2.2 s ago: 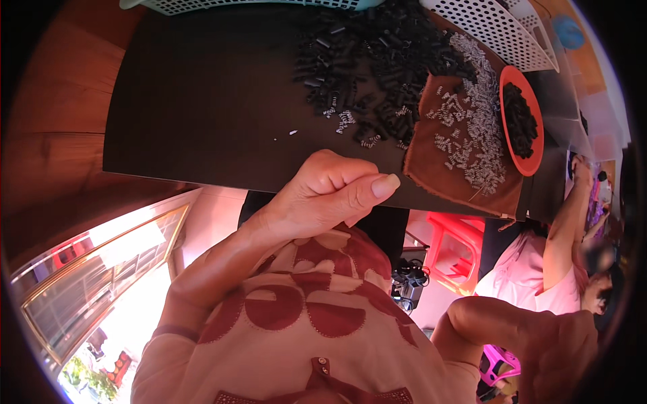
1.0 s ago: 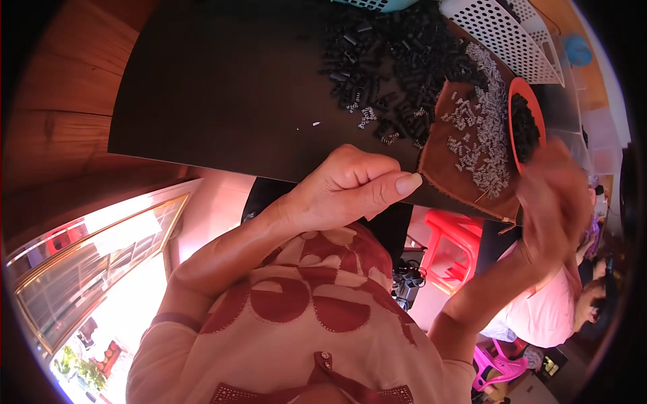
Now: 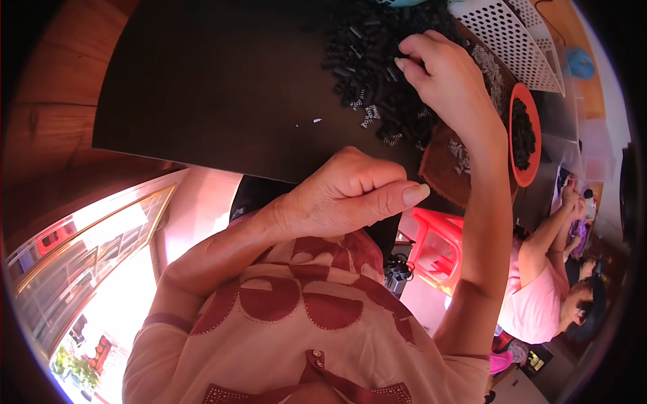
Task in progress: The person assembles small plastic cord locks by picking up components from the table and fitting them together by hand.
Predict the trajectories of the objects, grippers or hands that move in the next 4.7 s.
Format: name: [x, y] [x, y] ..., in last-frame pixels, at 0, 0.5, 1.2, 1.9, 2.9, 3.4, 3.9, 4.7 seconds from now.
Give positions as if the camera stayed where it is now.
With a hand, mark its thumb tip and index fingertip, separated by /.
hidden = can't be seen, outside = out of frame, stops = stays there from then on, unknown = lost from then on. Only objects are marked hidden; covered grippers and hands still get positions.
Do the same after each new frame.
left hand: [416, 193]/[375, 207] [414, 187]/[372, 208] [403, 149]/[403, 167] [399, 155]/[397, 177] [399, 157]/[400, 176] [400, 154]/[404, 173] [400, 153]/[397, 168] [404, 150]/[400, 172]
right hand: [409, 58]/[412, 49] [407, 77]/[408, 64] [416, 161]/[418, 146] [484, 139]/[485, 131] [485, 125]/[478, 115] [486, 116]/[480, 104] [489, 121]/[484, 107] [487, 134]/[484, 123]

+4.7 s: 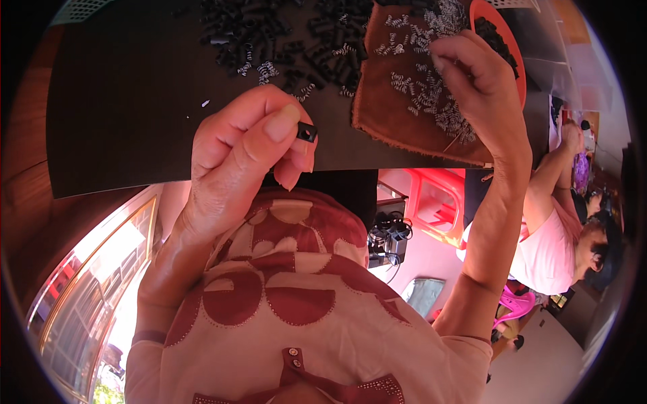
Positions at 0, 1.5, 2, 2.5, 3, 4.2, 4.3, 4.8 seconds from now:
black cord lock barrel: [305, 132] [275, 94] [292, 99] [271, 95] [289, 103] [299, 115] [303, 120] [315, 143]
black cord lock plunger: hidden hidden hidden hidden hidden [331, 116] [339, 125] [339, 148]
left hand: [283, 106]/[305, 134] [244, 76]/[289, 94] [252, 82]/[306, 84] [238, 70]/[286, 98] [259, 85]/[305, 104] [264, 90]/[306, 114] [270, 95]/[311, 121] [290, 123]/[314, 150]
right hand: [446, 61]/[437, 48] [310, 93]/[314, 91] [327, 87]/[319, 77] [284, 95]/[281, 82] [305, 91]/[298, 81] [341, 134]/[343, 102] [345, 140]/[349, 115] [340, 155]/[349, 142]

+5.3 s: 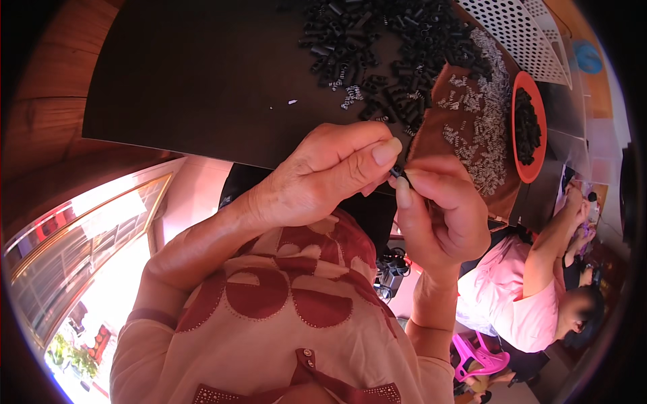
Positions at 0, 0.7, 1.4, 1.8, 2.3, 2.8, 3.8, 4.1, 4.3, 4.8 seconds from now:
black cord lock plunger: [403, 177] [403, 187] [400, 187] [396, 189] hidden hidden hidden hidden hidden hidden
left hand: [395, 147]/[380, 177] [391, 150]/[372, 185] [390, 150]/[379, 183] [388, 141]/[381, 181] [397, 161]/[362, 196] [406, 162]/[374, 198] [400, 172]/[362, 200] [397, 171]/[360, 199] [399, 171]/[359, 200] [419, 157]/[406, 190]
right hand: [398, 182]/[414, 176] [391, 190]/[413, 181] [388, 192]/[406, 189] [380, 193]/[405, 168] [359, 197]/[394, 175] [377, 189]/[411, 183] [422, 72]/[419, 63] [422, 57]/[423, 55] [415, 56]/[420, 54] [438, 157]/[451, 147]

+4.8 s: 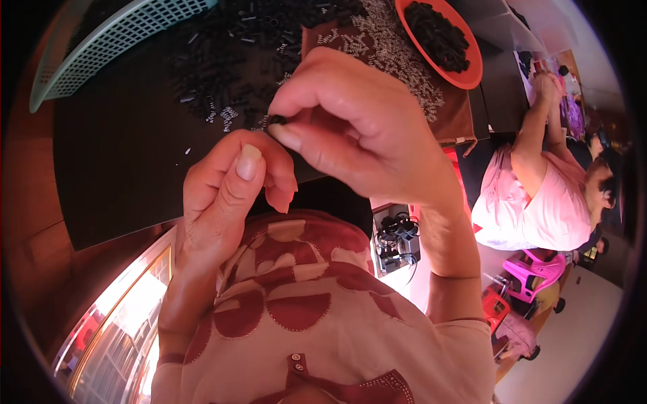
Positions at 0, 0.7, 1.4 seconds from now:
black cord lock barrel: [277, 120] [318, 143] [304, 164]
left hand: [251, 140]/[285, 169] [294, 129]/[326, 140] [280, 140]/[298, 162]
right hand: [291, 124]/[290, 108] [334, 154]/[328, 122] [311, 165]/[312, 154]

